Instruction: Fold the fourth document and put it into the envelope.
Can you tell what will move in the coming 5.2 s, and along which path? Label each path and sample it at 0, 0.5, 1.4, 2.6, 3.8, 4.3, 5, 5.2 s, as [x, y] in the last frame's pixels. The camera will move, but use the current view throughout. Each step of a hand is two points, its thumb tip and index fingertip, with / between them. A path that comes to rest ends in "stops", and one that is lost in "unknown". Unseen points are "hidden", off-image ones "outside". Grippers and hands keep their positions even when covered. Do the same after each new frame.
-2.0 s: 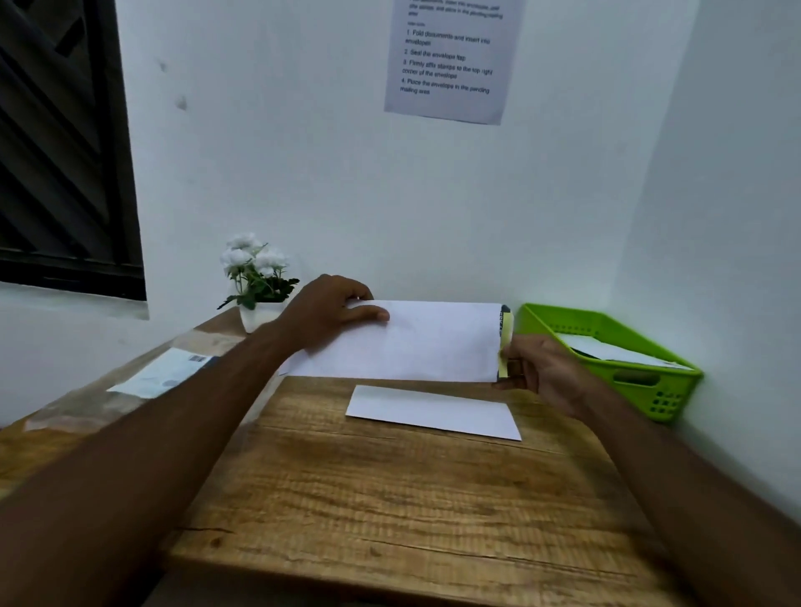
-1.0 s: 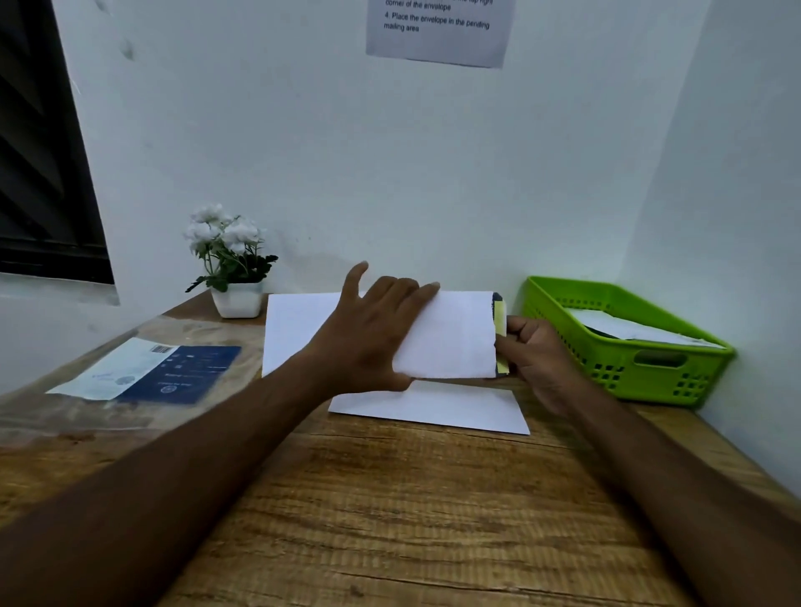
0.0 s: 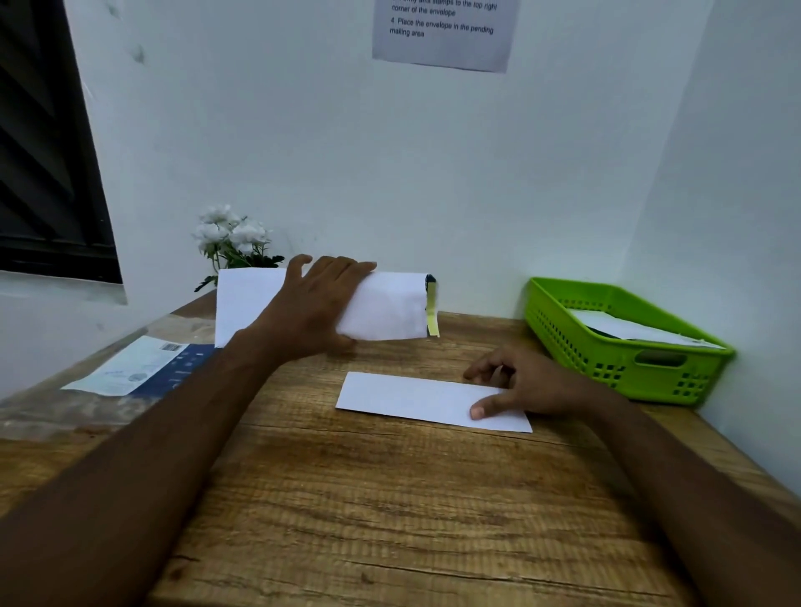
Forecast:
white envelope: [325, 307] [310, 296] [291, 284] [311, 309] [370, 321] [374, 319] [369, 316] [377, 310]
folded white document: [432, 400] [440, 386] [472, 324] [439, 310] hidden hidden hidden hidden
left hand: [358, 347]/[368, 265] [346, 326]/[346, 256] [317, 316]/[329, 248] [356, 354]/[355, 267] [416, 375]/[417, 273] [421, 367]/[425, 293] [421, 367]/[433, 295] [423, 364]/[439, 292]
right hand: [466, 410]/[462, 380] [478, 396]/[478, 369] [504, 336]/[508, 311] [516, 325]/[517, 320] [478, 326]/[482, 320] [490, 313]/[478, 312] [469, 328]/[470, 327] [474, 323]/[495, 329]

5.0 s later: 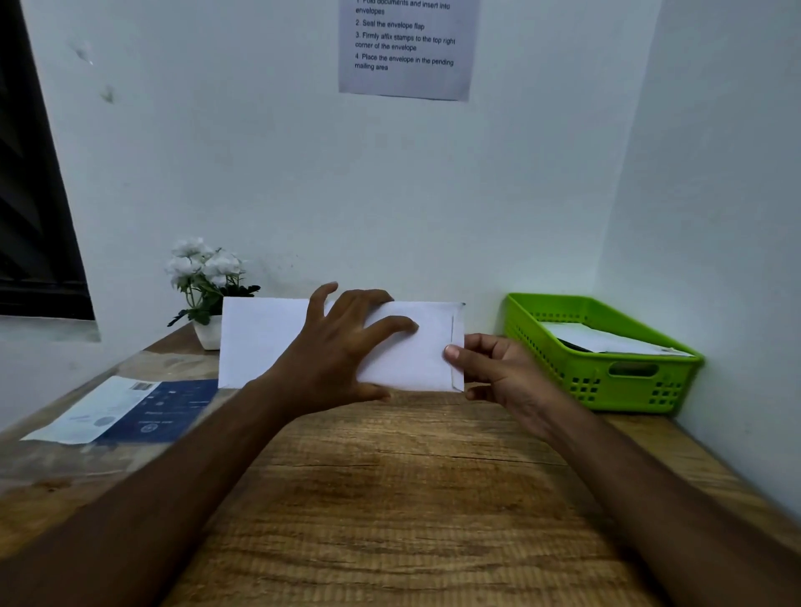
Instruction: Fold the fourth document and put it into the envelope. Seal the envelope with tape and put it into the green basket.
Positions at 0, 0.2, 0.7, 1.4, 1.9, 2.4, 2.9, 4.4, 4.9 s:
white envelope: [343, 344] [350, 338] [392, 283] [439, 299] [451, 313] [406, 312] [401, 344] [405, 439] [405, 439]
left hand: [397, 394]/[407, 319] [399, 390]/[412, 316] [444, 372]/[443, 308] [418, 327]/[420, 321] [354, 299]/[357, 285] [302, 294]/[307, 279] [301, 330]/[303, 328] [312, 376]/[297, 369] [337, 364]/[325, 331]
right hand: [444, 351]/[444, 350] [447, 346]/[468, 351] [463, 319]/[483, 333] [416, 347]/[426, 343] [470, 325]/[462, 312] [530, 309]/[521, 301] [502, 338]/[505, 308] [469, 396]/[478, 397] [422, 399]/[430, 401]

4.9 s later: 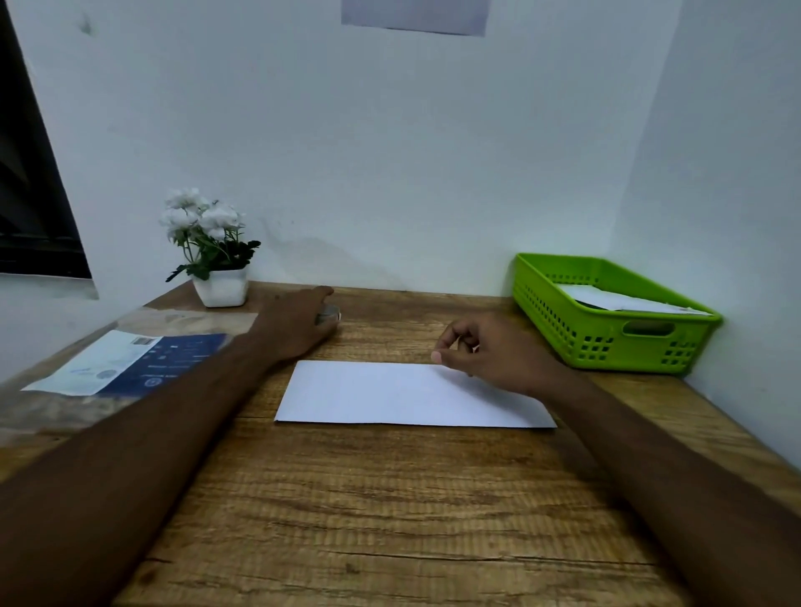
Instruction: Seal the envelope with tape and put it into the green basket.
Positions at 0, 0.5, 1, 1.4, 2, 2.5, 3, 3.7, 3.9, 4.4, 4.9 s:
white envelope: [413, 393] [413, 393] [413, 393] [413, 393] [413, 393] [413, 393] [413, 393] [413, 393] [413, 393] [414, 392] [396, 398]
small roll of stamp tape: [328, 314] [372, 316] [411, 323] [411, 323] [404, 325] [327, 317] [330, 315] [319, 321] stops
small white and red stamp sticker: hidden hidden hidden hidden [438, 312] [441, 304] [439, 308] [424, 331] [429, 334] [488, 328] [490, 336]
left hand: [342, 321]/[329, 288] [388, 332]/[383, 300] [421, 332]/[420, 306] [419, 334]/[422, 303] [410, 344]/[417, 306] [328, 323]/[338, 292] [344, 319]/[352, 291] [430, 331]/[425, 313] [430, 325]/[425, 308] [493, 394]/[470, 358] [462, 355]/[458, 355]
right hand: [431, 355]/[438, 357] [428, 337]/[435, 341] [422, 340]/[431, 319] [426, 332]/[433, 330] [445, 305]/[452, 309] [444, 317]/[451, 313] [439, 321]/[446, 318] [426, 343]/[427, 325] [431, 326]/[433, 330] [482, 323]/[489, 329] [485, 335]/[489, 335]

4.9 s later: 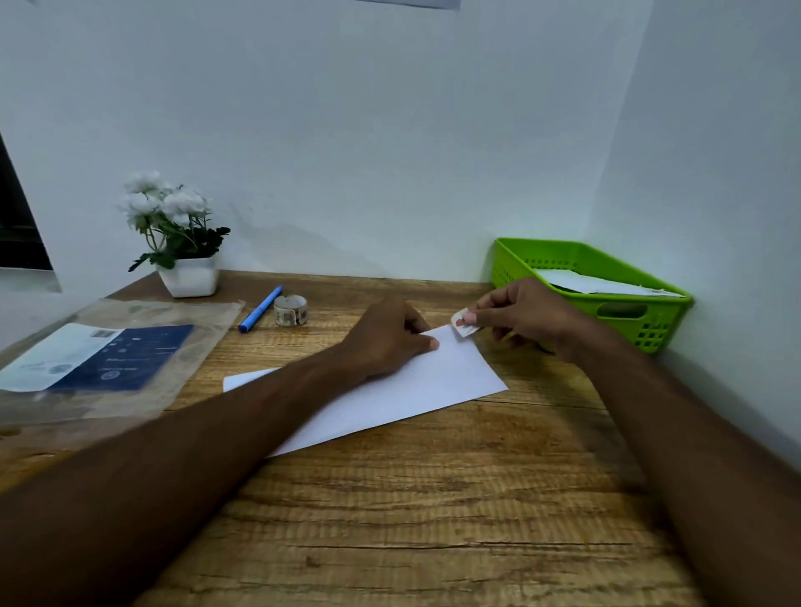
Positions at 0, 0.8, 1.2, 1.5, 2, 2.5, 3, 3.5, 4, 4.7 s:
white envelope: [369, 387] [345, 379] [340, 378] [338, 377] [339, 376] [338, 369] [331, 376] [322, 374] [365, 298] [412, 210]
small white and red stamp sticker: [464, 322] [442, 300] [439, 296] [439, 298] [436, 296] [433, 293] [427, 298] [425, 306] [463, 260] [454, 290]
left hand: [437, 341]/[433, 341] [425, 293]/[424, 293] [427, 286]/[423, 290] [428, 285]/[426, 288] [421, 286]/[423, 289] [423, 282]/[420, 288] [424, 281]/[419, 293] [415, 288]/[419, 293] [416, 272]/[414, 261] [397, 268]/[375, 236]
right hand: [459, 321]/[464, 321] [439, 285]/[440, 293] [439, 285]/[441, 289] [432, 286]/[438, 291] [430, 289]/[439, 291] [427, 285]/[428, 293] [419, 307]/[417, 300] [435, 307]/[423, 310] [458, 260]/[456, 266] [440, 292]/[438, 255]

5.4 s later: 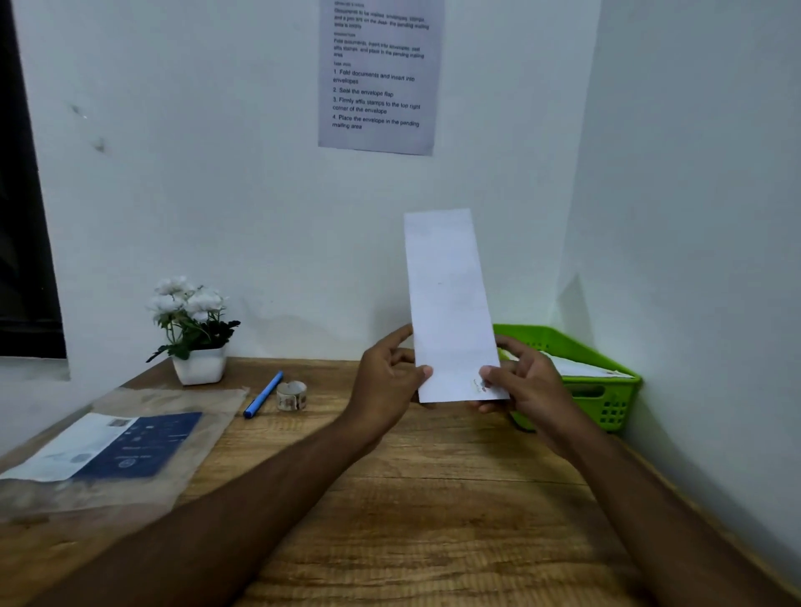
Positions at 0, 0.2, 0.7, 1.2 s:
white envelope: [451, 307] [513, 316] [572, 343] [567, 358]
small white and red stamp sticker: [484, 382] [564, 372] [615, 352] hidden
left hand: [431, 367]/[412, 321] [503, 375]/[490, 336] [559, 371]/[549, 361] [589, 370]/[537, 374]
right hand: [479, 368]/[480, 336] [558, 357]/[561, 336] [637, 349]/[627, 340] [619, 365]/[627, 360]

